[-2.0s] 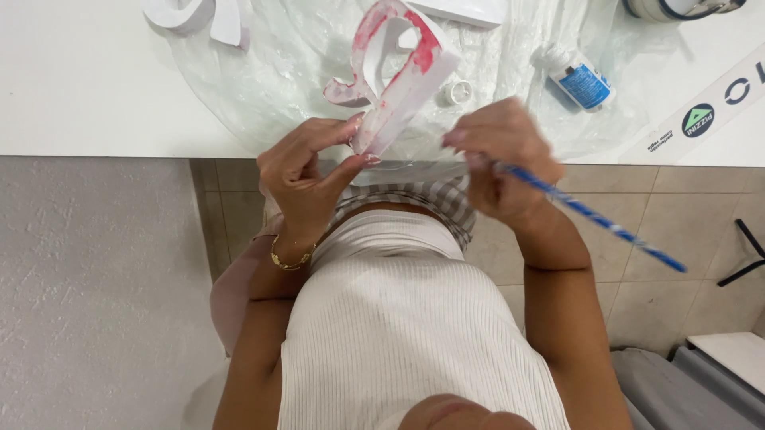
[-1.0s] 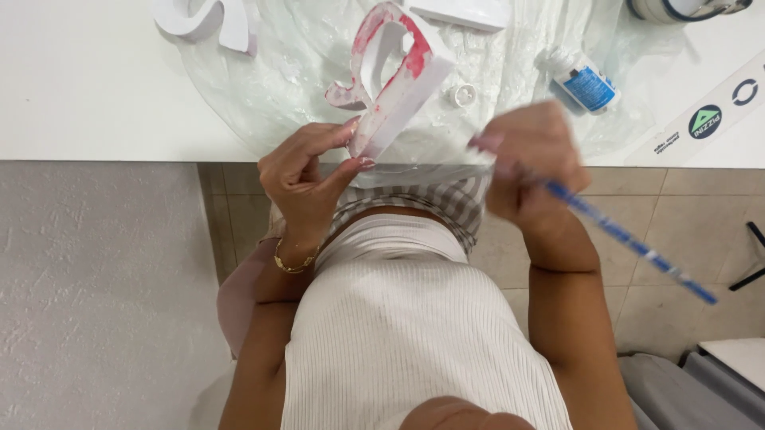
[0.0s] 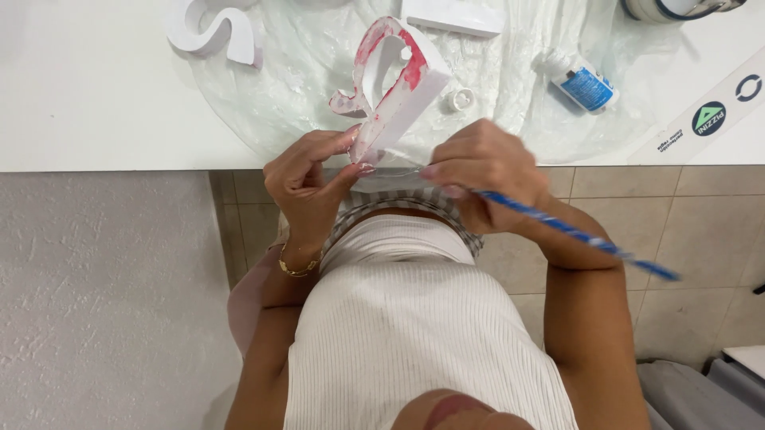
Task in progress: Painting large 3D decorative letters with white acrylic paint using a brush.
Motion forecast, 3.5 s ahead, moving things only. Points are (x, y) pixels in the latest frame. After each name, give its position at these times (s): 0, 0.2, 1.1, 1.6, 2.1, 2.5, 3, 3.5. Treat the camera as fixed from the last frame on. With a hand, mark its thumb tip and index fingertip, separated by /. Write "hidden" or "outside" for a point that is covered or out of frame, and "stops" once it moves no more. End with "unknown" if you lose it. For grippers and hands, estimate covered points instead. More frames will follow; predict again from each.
white 3D letter R: (388, 86) (391, 87) (397, 95) (398, 96) (330, 85) (215, 112) (299, 93) (310, 87)
blue paint-flecked paintbrush: (526, 211) (607, 165) (517, 210) (547, 207) (480, 215) (612, 192) (648, 149) (606, 54)
left hand: (372, 159)/(351, 139) (371, 158)/(351, 138) (336, 150)/(352, 134) (333, 155)/(355, 143) (286, 152)/(321, 135) (175, 174)/(178, 158) (233, 97)/(229, 118) (302, 220)/(301, 186)
right hand: (471, 151)/(440, 166) (514, 127)/(490, 131) (446, 201)/(421, 189) (482, 175)/(456, 176) (435, 189)/(418, 183) (575, 182)/(546, 167) (631, 124)/(616, 115) (553, 47)/(585, 37)

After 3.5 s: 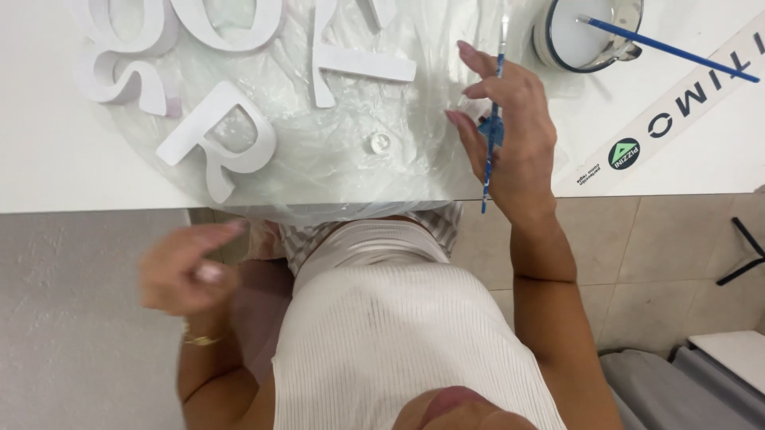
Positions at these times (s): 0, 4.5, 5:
blue paint-flecked paintbrush: (495, 113) (408, 57) (519, 114)
white 3D letter T: (355, 62) (332, 32) (332, 67)
left hand: (213, 271)/(222, 230) outside unknown
right hand: (451, 103)/(471, 100) (395, 61)/(390, 35) (472, 95)/(505, 107)

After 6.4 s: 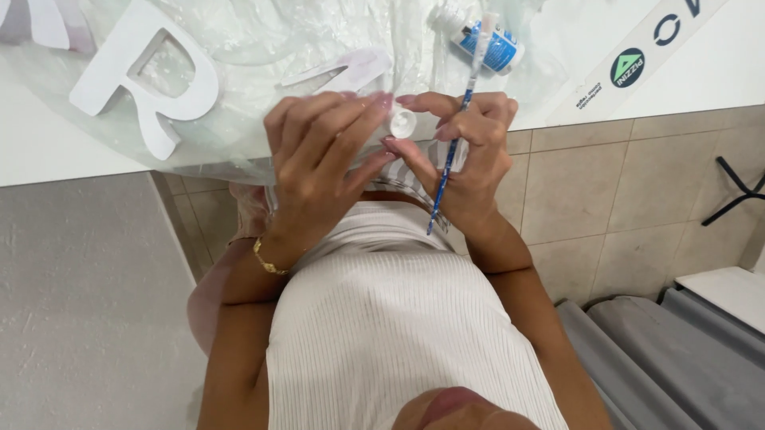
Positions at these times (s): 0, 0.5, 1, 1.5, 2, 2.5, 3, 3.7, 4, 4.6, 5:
blue paint-flecked paintbrush: (460, 125) (515, 197) (482, 210) (587, 169) (563, 137) (545, 113) (530, 93) (479, 70) (445, 74) (479, 66) (464, 42)
small white paint cap: (402, 122) (373, 123) (379, 127) (345, 112) (273, 34) (276, 40) stops
white 3D letter V: (347, 72) (347, 72) (347, 72) (347, 72) (347, 72) (347, 72) (347, 72) (353, 107) (348, 107) (340, 101) (318, 100)
left hand: (398, 144)/(379, 104) (360, 113)/(363, 112) (363, 112)/(371, 112) (347, 111)/(331, 91) (275, 49)/(266, 3) (279, 54)/(250, 4) (320, 126)/(284, 87) (340, 144)/(317, 123) (336, 146)/(315, 131) (337, 146)/(320, 136) (349, 156)/(310, 121)
right hand: (392, 134)/(450, 141) (501, 194)/(459, 167) (446, 183)/(429, 167) (562, 155)/(540, 149) unknown

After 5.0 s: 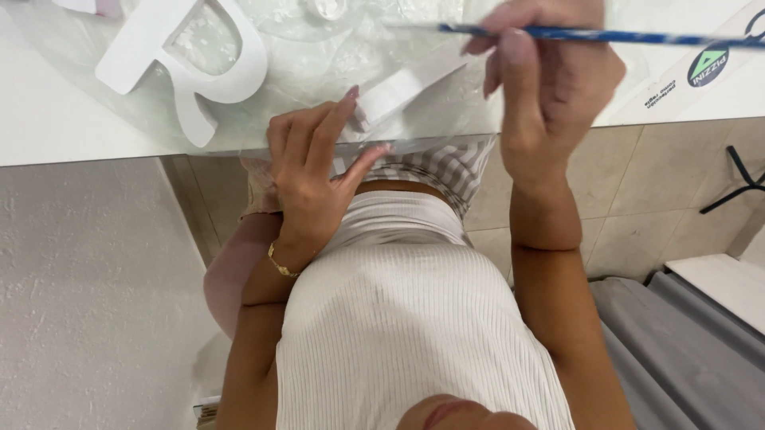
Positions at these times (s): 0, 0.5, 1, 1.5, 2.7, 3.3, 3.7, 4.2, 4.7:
blue paint-flecked paintbrush: (574, 35) (448, 2) (432, 17) (573, 84) (546, 90) (541, 84) (537, 87) (585, 68) (570, 76)
white 3D letter V: (406, 86) (406, 86) (406, 86) (406, 86) (410, 104) (412, 102) (411, 100) (423, 97) (436, 95)
left hand: (390, 143)/(356, 105) (322, 30)/outside outside (358, 139)/(332, 104) (374, 134)/(359, 122) (376, 134)/(359, 125) (375, 134)/(359, 123) (370, 131)/(360, 122) (363, 128)/(355, 120)
right hand: (523, 30)/(494, 28) outside/(383, 1) (376, 10)/(375, 6) (559, 83)/(533, 76) (492, 99)/(478, 108) (483, 90)/(466, 99) (486, 88)/(467, 96) (552, 58)/(524, 72) (550, 64)/(513, 73)

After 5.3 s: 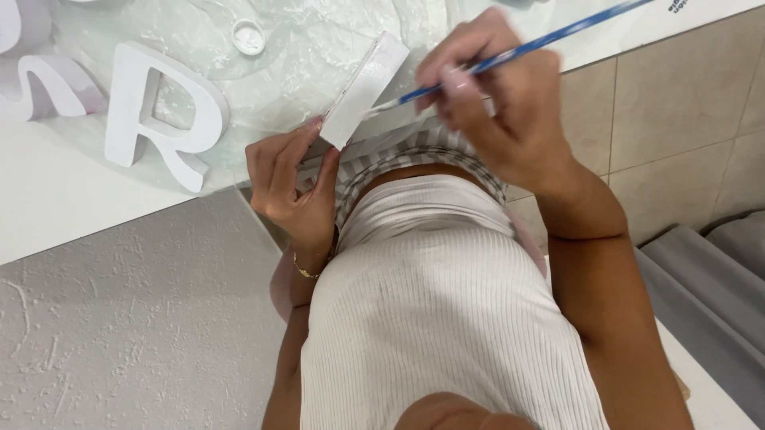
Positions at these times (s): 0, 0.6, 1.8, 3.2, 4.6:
blue paint-flecked paintbrush: (502, 57) (433, 15) (451, 21) (489, 149) (503, 25)
white 3D letter V: (363, 91) (359, 94) (355, 94) (362, 85) (358, 109)
left hand: (333, 134)/(316, 131) (331, 137)/(312, 131) (323, 139)/(309, 131) (337, 135)/(316, 130) (321, 147)/(303, 144)
right hand: (462, 50)/(438, 62) outside/(433, 33) outside/(451, 28) (422, 151)/(406, 144) (522, 5)/(482, 27)

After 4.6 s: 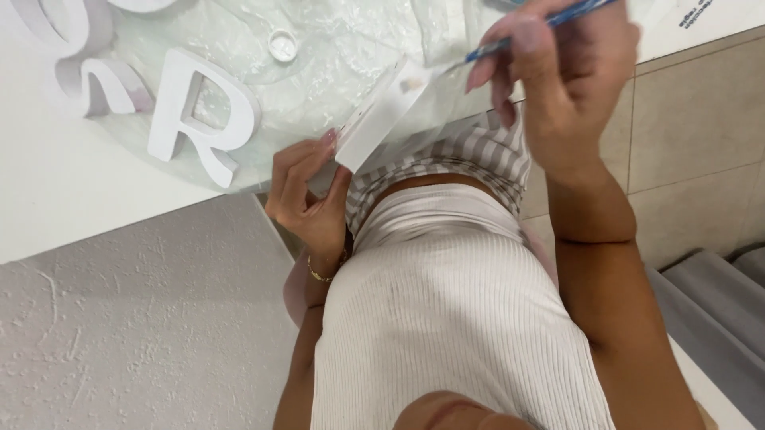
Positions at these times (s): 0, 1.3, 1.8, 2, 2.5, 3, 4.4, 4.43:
blue paint-flecked paintbrush: (520, 33) (508, 60) (511, 51) (511, 57) (521, 60) (520, 58) (597, 108) (621, 103)
white 3D letter V: (381, 113) (349, 154) (342, 154) (342, 150) (334, 146) (329, 144) (363, 105) (361, 104)
left hand: (344, 149)/(329, 145) (339, 156)/(313, 153) (334, 153)/(310, 154) (333, 151)/(311, 154) (332, 149)/(308, 146) (326, 149)/(302, 147) (346, 158)/(322, 154) (346, 158)/(321, 153)
right hand: (537, 14)/(500, 36) (522, 41)/(494, 56) (525, 32)/(499, 49) (523, 43)/(492, 62) (525, 53)/(497, 72) (526, 46)/(498, 62) (524, 120)/(505, 101) (557, 114)/(536, 92)

